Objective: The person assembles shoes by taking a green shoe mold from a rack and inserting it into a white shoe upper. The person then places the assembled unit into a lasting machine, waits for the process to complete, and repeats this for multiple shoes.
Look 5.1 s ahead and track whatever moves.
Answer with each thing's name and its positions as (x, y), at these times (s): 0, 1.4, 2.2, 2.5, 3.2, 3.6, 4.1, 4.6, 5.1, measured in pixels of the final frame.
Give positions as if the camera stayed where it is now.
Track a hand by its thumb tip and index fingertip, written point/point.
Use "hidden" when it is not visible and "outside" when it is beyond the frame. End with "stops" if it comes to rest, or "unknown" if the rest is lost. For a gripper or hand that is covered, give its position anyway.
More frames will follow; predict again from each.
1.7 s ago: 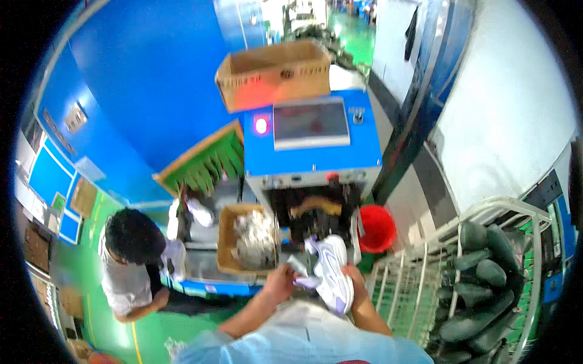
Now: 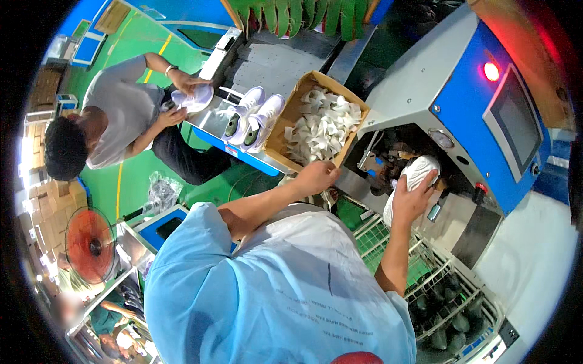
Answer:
white and lavender sneaker: (410, 187) (328, 228) (303, 132) stops
white and lavender sneaker: (194, 96) (194, 96) (194, 96) (194, 112) (364, 226) (381, 258) (412, 223) (410, 187) (408, 204)
dark green shoe mold: hidden hidden hidden (186, 108) (342, 196) (374, 225) hidden hidden hidden
left hand: (340, 173)/(331, 175) (314, 217)/(315, 206) (205, 114)/(188, 99) (193, 112)/(182, 104) (328, 255)/(342, 192) (358, 253)/(361, 242) (369, 207)/(365, 214) (373, 182)/(372, 188) (377, 197)/(371, 207)
right hand: (404, 179)/(434, 172) (428, 309)/(429, 305) (352, 203)/(356, 196) (344, 200)/(353, 193) (356, 236)/(385, 192) (392, 247)/(377, 237) (410, 217)/(435, 202) (406, 180)/(428, 164) (398, 209)/(423, 202)

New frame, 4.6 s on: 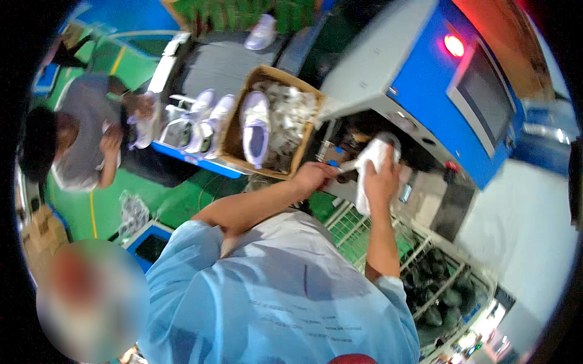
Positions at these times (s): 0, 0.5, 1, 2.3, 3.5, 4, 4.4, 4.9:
white and lavender sneaker: (255, 128) (255, 128) (255, 128) (247, 118) (144, 322) (127, 301) hidden hidden
white and lavender sneaker: (374, 171) (375, 189) (311, 220) (270, 138) (147, 315) (140, 305) hidden hidden
white and lavender sneaker: (194, 118) (194, 118) (194, 118) (194, 118) (194, 118) (194, 118) (197, 115) (264, 210)
dark green shoe mold: hidden hidden (358, 177) (422, 270) hidden hidden hidden hidden
dark green shoe mold: (185, 135) (185, 135) (185, 135) (185, 135) (185, 135) (185, 135) (189, 123) hidden
left hand: (336, 170)/(336, 177) (342, 186)/(337, 197) (307, 207)/(306, 212) (248, 169)/(252, 158) (164, 324)/(161, 327) (168, 221)/(163, 214) (202, 130)/(191, 124) (253, 170)/(268, 189)
right hand: (370, 163)/(391, 145) (365, 195)/(390, 184) (355, 187)/(353, 175) (413, 274)/(415, 266) (328, 162)/(327, 156) (309, 181)/(316, 168) (312, 212)/(320, 200) (289, 223)/(287, 196)

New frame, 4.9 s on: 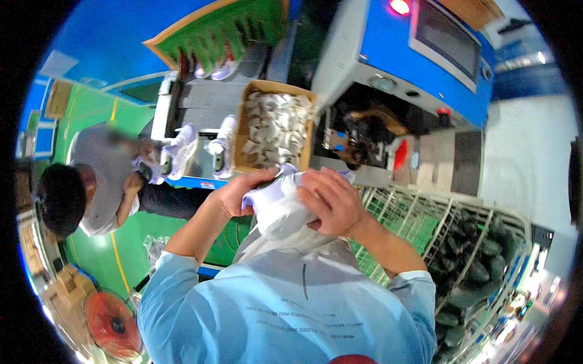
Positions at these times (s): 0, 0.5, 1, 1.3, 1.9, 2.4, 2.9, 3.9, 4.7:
white and lavender sneaker: (287, 198) (394, 180) (381, 149) (381, 146) (349, 209) (323, 207) (264, 208) (217, 222) (317, 200)
white and lavender sneaker: (224, 146) (224, 146) (224, 146) (224, 146) (224, 146) (224, 146) (224, 146) (268, 185) (377, 161)
dark green shoe mold: hidden hidden hidden hidden (367, 157) (401, 225) (426, 284) hidden hidden
left hand: (269, 169)/(286, 185) (326, 189)/(328, 195) (312, 183)/(315, 188) (309, 173)/(311, 181) (342, 185)/(350, 200) (302, 200)/(307, 191) (254, 192)/(250, 179) (235, 174)/(239, 189) (314, 175)/(313, 176)
right hand: (313, 212)/(305, 182) (391, 183)/(407, 161) (370, 149)/(397, 124) (373, 150)/(398, 125) (353, 219)/(374, 197) (391, 240)/(390, 228) (424, 288)/(424, 285) (285, 187)/(275, 171) (371, 152)/(392, 126)

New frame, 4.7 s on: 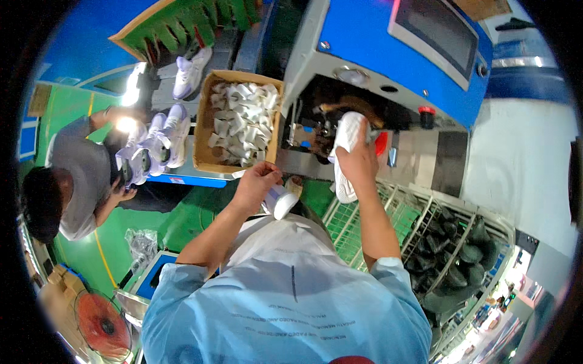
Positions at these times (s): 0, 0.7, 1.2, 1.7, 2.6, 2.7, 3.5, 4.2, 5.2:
white and lavender sneaker: (280, 200) (296, 199) (275, 215) (257, 200) (167, 315) (168, 324) hidden hidden hidden
white and lavender sneaker: (349, 155) (354, 156) (306, 221) (280, 187) (169, 304) (168, 315) hidden hidden hidden
white and lavender sneaker: (156, 143) (156, 143) (156, 143) (156, 143) (156, 143) (156, 143) (156, 143) (201, 195) (347, 149)
dark green shoe mold: hidden hidden (349, 169) (382, 284) hidden hidden hidden hidden hidden
left hand: (277, 172)/(277, 173) (324, 150)/(325, 171) (305, 204)/(302, 212) (271, 166)/(273, 174) (177, 310)/(175, 311) (174, 324)/(174, 327) (159, 177)/(150, 169) (176, 200)/(186, 206) (281, 185)/(285, 189)
right hand: (341, 146)/(365, 118) (349, 162)/(373, 145) (341, 185)/(336, 176) (380, 301)/(383, 286) (353, 168)/(349, 171) (331, 159)/(327, 165) (264, 202)/(269, 189) (270, 223)/(266, 200) (336, 145)/(366, 121)

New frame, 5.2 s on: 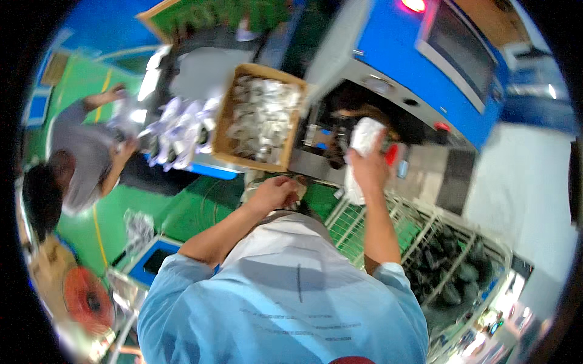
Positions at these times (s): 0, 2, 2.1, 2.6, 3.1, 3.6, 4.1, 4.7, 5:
white and lavender sneaker: (363, 157) (290, 203) (281, 201) (193, 193) (184, 194) (202, 230) (285, 220) (278, 204) (292, 207)
white and lavender sneaker: (208, 125) (208, 125) (208, 125) (208, 125) (199, 148) (251, 200) (377, 171) (365, 168) (337, 206)
left hand: (294, 183)/(297, 188) (268, 205)/(269, 195) (259, 201)/(260, 187) (205, 155)/(195, 145) (193, 154)/(185, 163) (214, 171)/(223, 189) (290, 199)/(289, 190) (307, 171)/(300, 165) (326, 203)/(312, 196)
right hand: (352, 152)/(384, 133) (366, 325)/(370, 319) (367, 324)/(369, 318) (379, 232)/(377, 224) (304, 205)/(313, 194) (280, 207)/(270, 182) (374, 170)/(400, 152) (362, 166)/(387, 145) (350, 209)/(340, 194)

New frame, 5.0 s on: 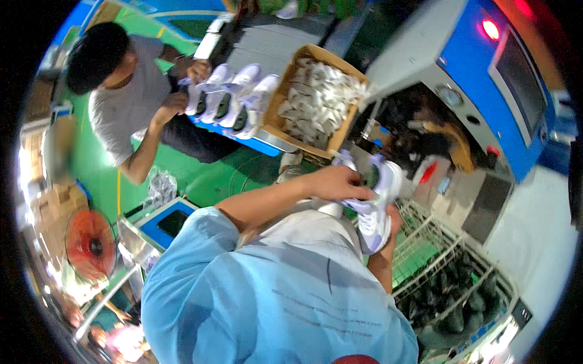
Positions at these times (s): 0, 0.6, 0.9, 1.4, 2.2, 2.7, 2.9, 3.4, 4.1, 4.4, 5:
white and lavender sneaker: (333, 196) (357, 210) (367, 207) (346, 183) (314, 194) (302, 174) (314, 190) (264, 209) (165, 310) hidden hidden
white and lavender sneaker: (378, 205) (422, 191) (415, 169) (416, 156) (342, 204) (326, 191) (336, 207) (287, 214) (165, 304) hidden hidden
dark green shoe mold: hidden hidden hidden hidden (387, 156) (356, 321) (354, 337) hidden hidden hidden hidden
left hand: (369, 198)/(354, 190) (388, 190)/(387, 193) (387, 179)/(388, 182) (371, 156)/(369, 161) (334, 178)/(334, 178) (319, 156)/(316, 163) (337, 178)/(331, 179) (272, 220)/(264, 204) (175, 306)/(174, 309) (159, 280)/(161, 280) (203, 100)/(193, 97)
right hand: (389, 210)/(380, 194) (424, 190)/(443, 177) (407, 166)/(435, 147) (410, 153)/(438, 141) (392, 167)/(398, 158) (350, 333)/(358, 323) (349, 342)/(355, 338) (400, 268)/(395, 265) (325, 168)/(325, 170) (309, 179)/(313, 171) (327, 240)/(337, 232)

